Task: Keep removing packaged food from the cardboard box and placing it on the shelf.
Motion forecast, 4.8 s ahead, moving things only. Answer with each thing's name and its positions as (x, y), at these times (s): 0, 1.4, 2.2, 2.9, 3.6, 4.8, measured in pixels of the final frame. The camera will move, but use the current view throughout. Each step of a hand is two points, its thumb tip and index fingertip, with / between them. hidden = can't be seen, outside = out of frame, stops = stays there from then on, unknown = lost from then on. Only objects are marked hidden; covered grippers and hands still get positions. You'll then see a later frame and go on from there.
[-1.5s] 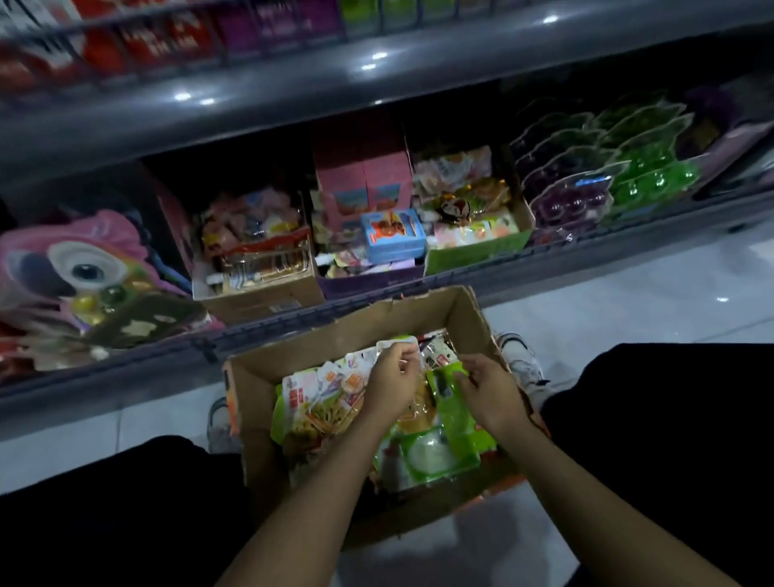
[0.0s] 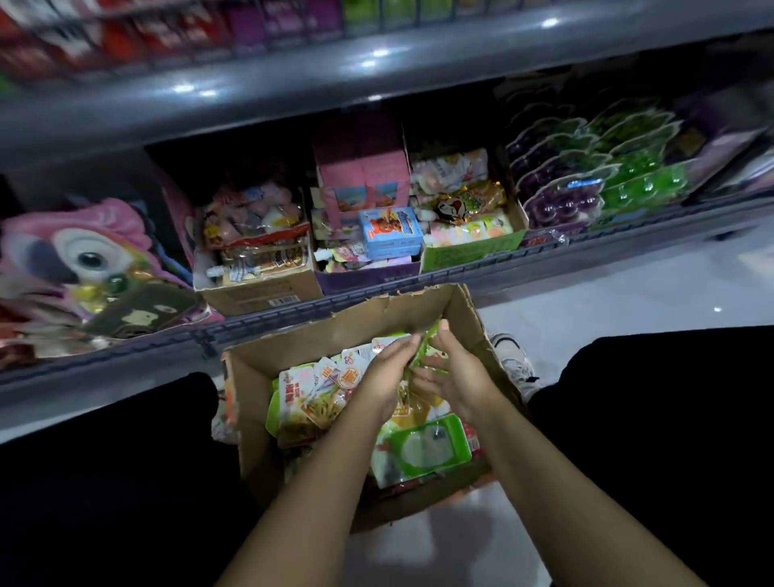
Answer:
pale green konjac snack packet: (423, 347) (397, 5) outside outside outside hidden
left hand: (418, 338)/(430, 339) outside outside outside outside (374, 347)/(374, 345)
right hand: (437, 325)/(417, 340) (449, 48)/(467, 99) outside outside outside (413, 352)/(412, 345)

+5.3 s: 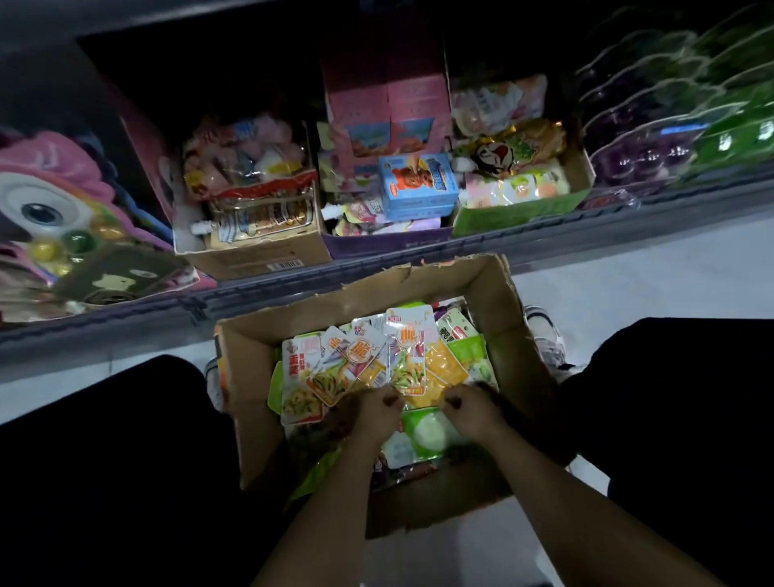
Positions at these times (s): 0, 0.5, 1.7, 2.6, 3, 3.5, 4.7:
bright green packet with white oval window: (429, 433) (427, 423) (23, 76) hidden hidden outside outside

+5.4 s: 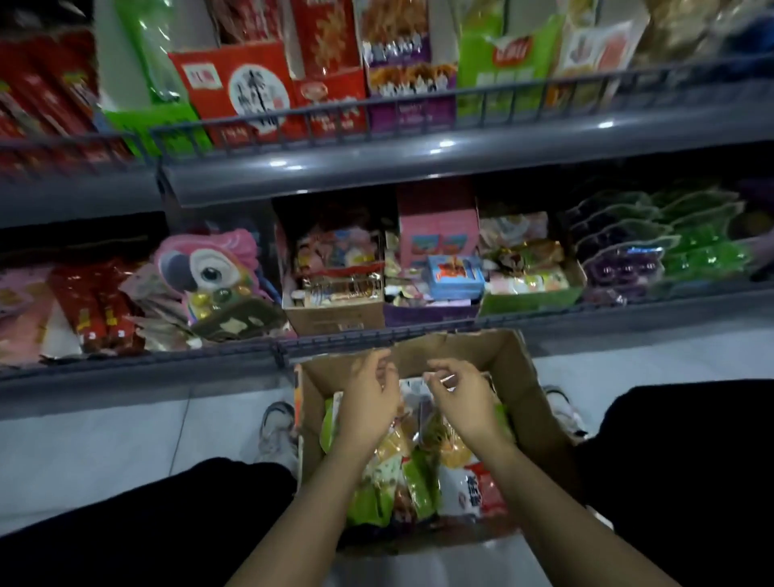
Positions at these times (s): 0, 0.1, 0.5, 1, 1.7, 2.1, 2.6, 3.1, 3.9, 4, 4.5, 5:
white and orange vegetable strip packet: hidden hidden (404, 401) (408, 411) (427, 347) (455, 175) (512, 26) outside (572, 2) (572, 1) (573, 2) outside
left hand: (389, 362)/(389, 347) (391, 381)/(391, 369) (387, 419)/(377, 411) (398, 424)/(387, 419) (419, 364)/(418, 359) (439, 164)/(445, 176) outside outside outside outside outside (517, 86)/(521, 64)
right hand: (426, 373)/(427, 364) (430, 392)/(430, 383) (430, 433)/(437, 422) (416, 427)/(421, 421) (436, 358)/(442, 365) (473, 188)/(477, 206) (541, 27)/(545, 14) outside (613, 39)/outside (612, 41)/outside (614, 47)/outside (511, 156)/(526, 109)

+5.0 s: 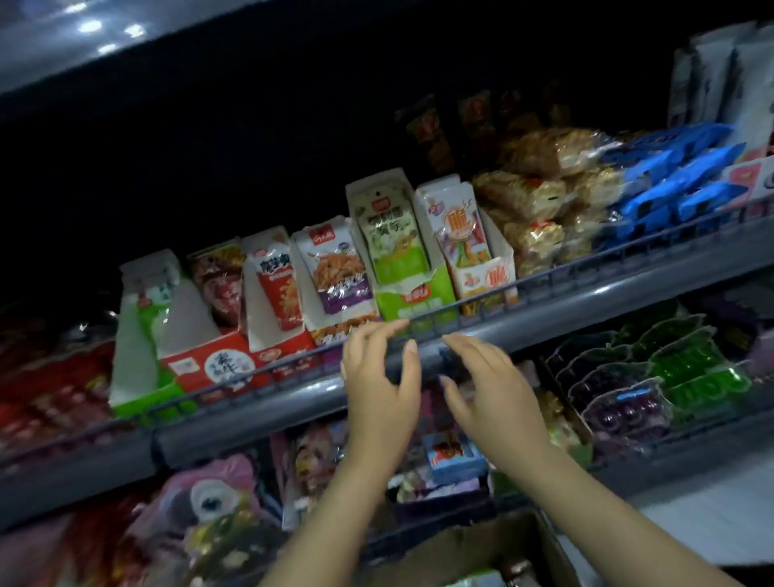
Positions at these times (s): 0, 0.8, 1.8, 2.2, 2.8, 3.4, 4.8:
white and red packet with yellow vegetable slices: hidden outside outside (442, 569) (441, 491) (442, 270) (466, 232)
left hand: (415, 340)/(415, 321) outside outside outside/(436, 580) (418, 482)/(391, 437) (436, 248)/(428, 245) (451, 211)/(443, 185)
right hand: (440, 375)/(442, 333) outside outside/(480, 581) (444, 539)/(441, 545) (465, 494)/(451, 466) (468, 288)/(462, 264) (493, 281)/(493, 229)

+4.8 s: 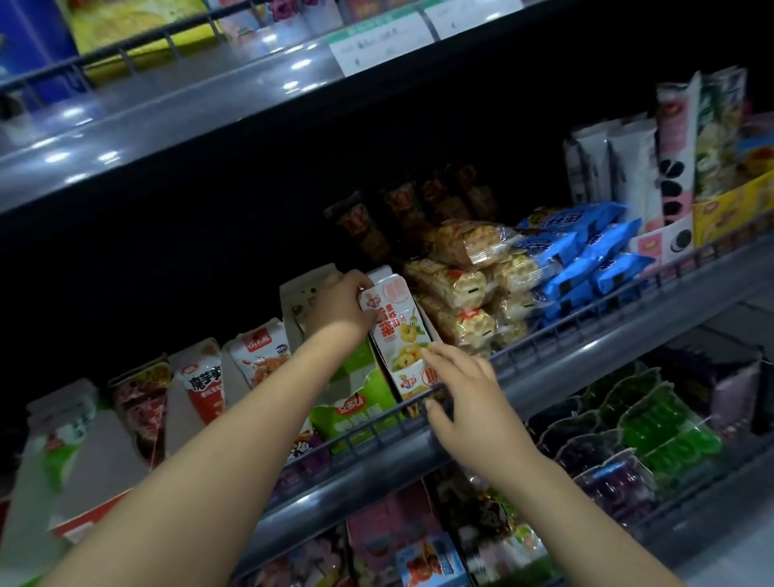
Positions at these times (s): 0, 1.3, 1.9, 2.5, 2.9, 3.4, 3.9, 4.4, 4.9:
white and orange vegetable strip packet: outside outside outside outside outside (378, 467) (376, 309) (391, 304) (400, 330)
left hand: (380, 309)/(370, 283) outside outside outside outside (342, 436)/(343, 435) (355, 282)/(347, 283) (372, 275)/(368, 277) (381, 308)/(367, 294)
right hand: (424, 387)/(417, 331) outside outside outside outside (370, 455)/(378, 455) (436, 375)/(429, 343) (420, 384)/(418, 337) (415, 398)/(418, 335)

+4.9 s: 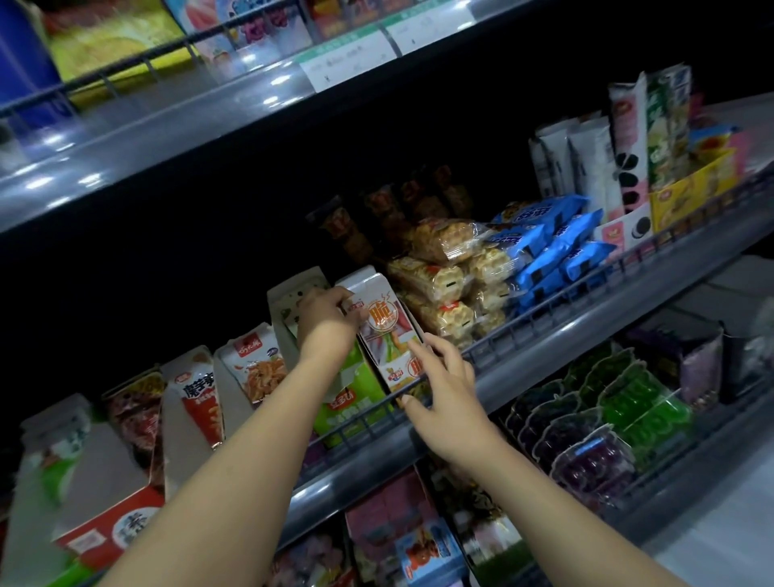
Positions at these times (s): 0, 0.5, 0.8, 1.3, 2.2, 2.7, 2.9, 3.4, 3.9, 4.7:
white and orange vegetable strip packet: hidden hidden hidden hidden outside outside outside outside (381, 450) (366, 290)
left hand: (366, 306)/(352, 293) (356, 336)/(345, 321) (337, 472)/(337, 450) outside outside outside outside outside (334, 458)/(343, 447) (355, 275)/(345, 268)
right hand: (402, 389)/(402, 329) (395, 400)/(400, 334) (383, 481)/(377, 438) outside outside outside outside outside (383, 471)/(354, 414) (408, 392)/(397, 333)

